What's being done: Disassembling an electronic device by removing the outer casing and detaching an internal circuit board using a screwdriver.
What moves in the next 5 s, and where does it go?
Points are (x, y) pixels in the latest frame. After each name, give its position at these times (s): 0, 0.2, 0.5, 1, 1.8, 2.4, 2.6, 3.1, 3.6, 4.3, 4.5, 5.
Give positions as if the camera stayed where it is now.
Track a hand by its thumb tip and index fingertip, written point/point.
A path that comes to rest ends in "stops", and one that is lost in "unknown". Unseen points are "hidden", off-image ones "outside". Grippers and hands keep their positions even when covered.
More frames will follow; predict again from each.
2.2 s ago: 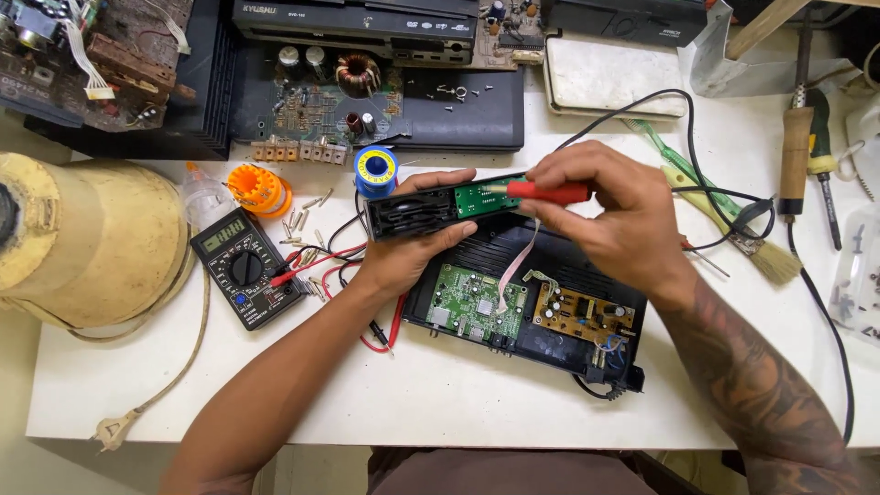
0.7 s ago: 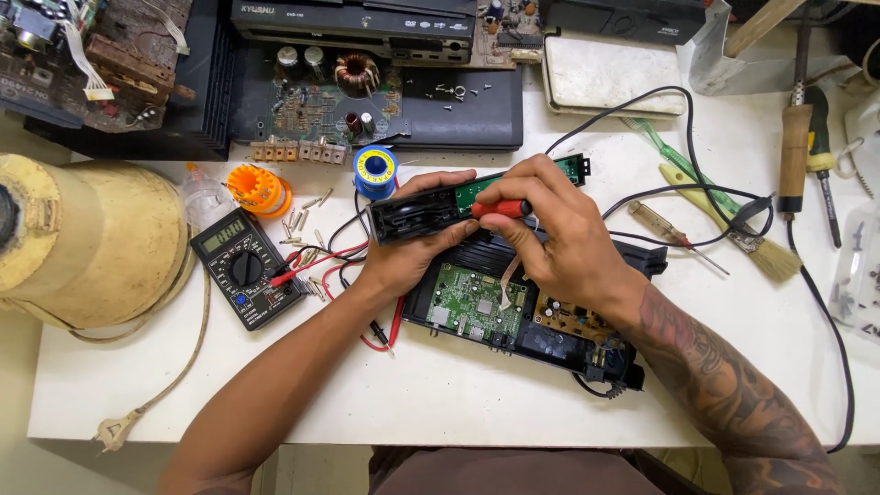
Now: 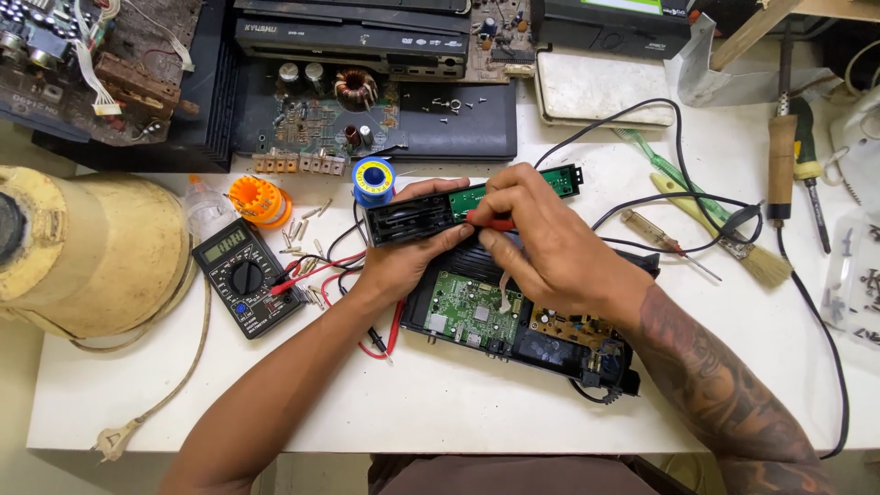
red-handled screwdriver: (488, 220) (482, 214) (470, 214) (462, 215) (464, 214) (473, 208) (471, 207) (478, 202) (509, 183) (489, 217) (486, 213) (512, 96)
black plastic front panel: (465, 206) (463, 208) (462, 209) (466, 206) (468, 207) (466, 207) (464, 207) (466, 207) (467, 208) (450, 211) (449, 215) (464, 208)
right hand: (483, 233)/(478, 221) (486, 221)/(470, 199) (478, 223)/(468, 208) (470, 235)/(459, 212) (469, 242)/(465, 204) (497, 215)/(474, 187) (494, 211)/(479, 193) (494, 202)/(482, 174) (517, 185)/(539, 121) (461, 217)/(462, 213) (459, 218)/(464, 214) (480, 103)/(482, 109)

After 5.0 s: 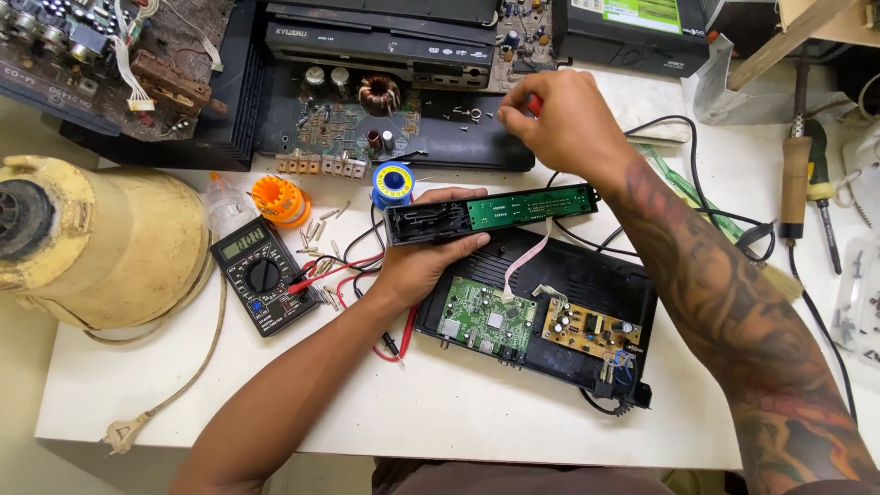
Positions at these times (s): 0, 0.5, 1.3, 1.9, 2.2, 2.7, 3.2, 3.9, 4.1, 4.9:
red-handled screwdriver: (533, 104) (530, 90) (628, 179) (640, 201) (672, 209) hidden hidden hidden hidden (553, 195)
black plastic front panel: (484, 213) (485, 212) (490, 210) (492, 212) (492, 210) (483, 213) (463, 213) (474, 207) (476, 205) (468, 208)
long green circuit board with ribbon cable: (529, 206) (529, 206) (532, 208) (532, 210) (532, 208) (523, 210) (506, 211) (534, 210) (537, 194) (532, 212)
small metal screw: (496, 114) (490, 95) hidden hidden hidden hidden hidden hidden hidden hidden
left hand: (486, 239)/(478, 196) (487, 237)/(477, 196) (481, 230)/(470, 193) (481, 233)/(472, 193) (479, 233)/(468, 192) (492, 235)/(475, 187) (487, 233)/(471, 187) (477, 228)/(464, 190) stops
right hand: (502, 110)/(503, 116) (492, 95)/(494, 96) (631, 174)/(649, 147) (633, 196)/(668, 185) (694, 180)/(708, 160) (546, 220)/(518, 215) (500, 220)/(481, 211) (517, 229)/(498, 194) (524, 223)/(483, 187) (513, 220)/(506, 197)

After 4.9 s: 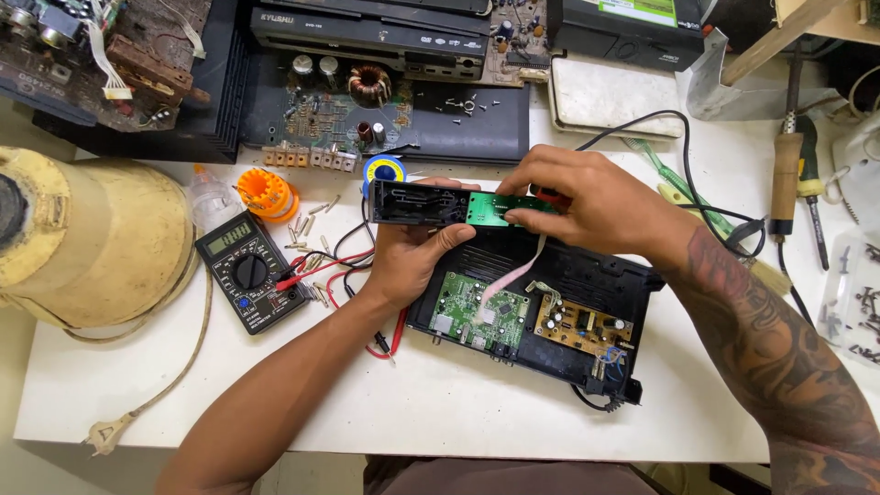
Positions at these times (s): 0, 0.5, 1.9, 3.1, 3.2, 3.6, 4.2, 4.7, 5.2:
red-handled screwdriver: (547, 193) (566, 176) (708, 168) (704, 167) (703, 168) (723, 151) (628, 208) (609, 202) hidden
long green circuit board with ribbon cable: (525, 210) (532, 210) (669, 183) (665, 183) (662, 184) (676, 159) (590, 238) (535, 260) (495, 260)
right hand: (506, 218)/(499, 195) (528, 198)/(525, 193) (677, 169)/(667, 164) (673, 170)/(662, 165) (673, 170)/(663, 164) (691, 150)/(685, 139) (593, 223)/(583, 214) (559, 218)/(552, 190) (538, 211)/(537, 204)

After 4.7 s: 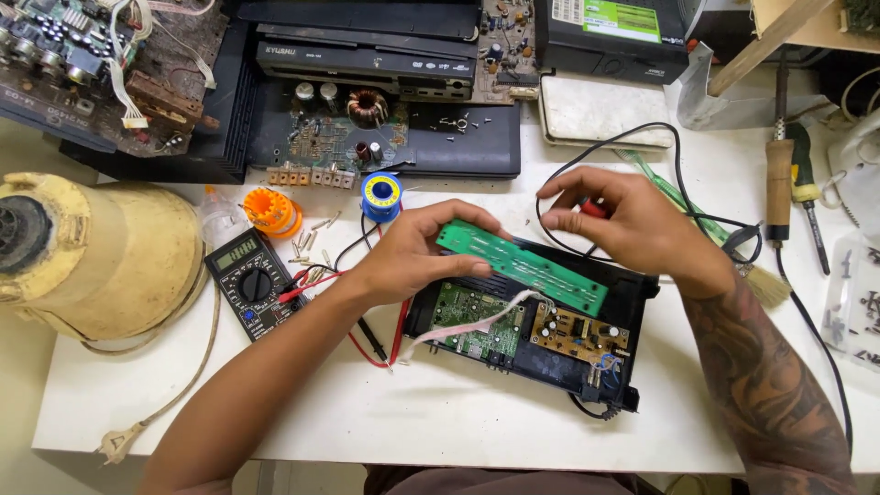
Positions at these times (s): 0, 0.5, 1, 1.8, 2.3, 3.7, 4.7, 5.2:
red-handled screwdriver: (593, 209) hidden hidden hidden hidden (676, 322) hidden hidden
long green circuit board with ribbon cable: (523, 267) (486, 267) (484, 266) (483, 266) (483, 262) (470, 239) (476, 250) (488, 272)
black device chassis with circuit boards: (528, 316) (528, 316) (528, 316) (528, 316) (528, 316) (528, 320) (540, 296) (628, 177)
small metal screw: (528, 221) (525, 221) (519, 206) (476, 131) hidden hidden hidden hidden
left hand: (488, 269)/(497, 223) (455, 268)/(460, 225) (454, 268)/(458, 227) (452, 267)/(457, 227) (451, 264)/(454, 225) (431, 251)/(430, 215) (428, 260)/(432, 222) (451, 282)/(453, 242)
right hand: (545, 225)/(538, 199) (529, 221)/(529, 214) (522, 209)/(521, 203) (480, 131)/(476, 123) (544, 154)/(549, 157) (626, 300)/(650, 307) (652, 258)/(643, 247) (749, 159)/(733, 167)

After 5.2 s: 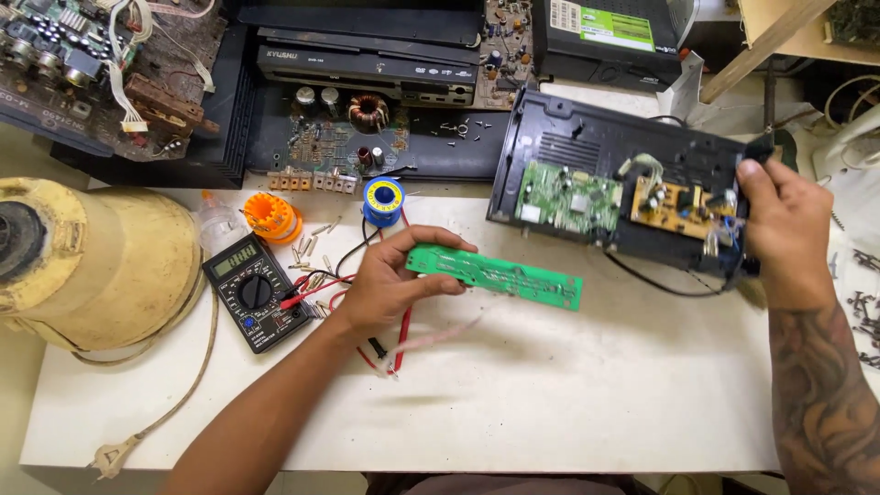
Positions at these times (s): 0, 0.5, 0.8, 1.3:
black device chassis with circuit boards: (626, 182) (604, 143) (598, 142) (601, 151)
left hand: (458, 287)/(459, 246) (479, 301)/(486, 267) (479, 300)/(490, 269) (477, 291)/(489, 256)
right hand: (743, 164)/(727, 171) (701, 119)/(693, 129) (682, 112)/(686, 117) (701, 116)/(718, 111)

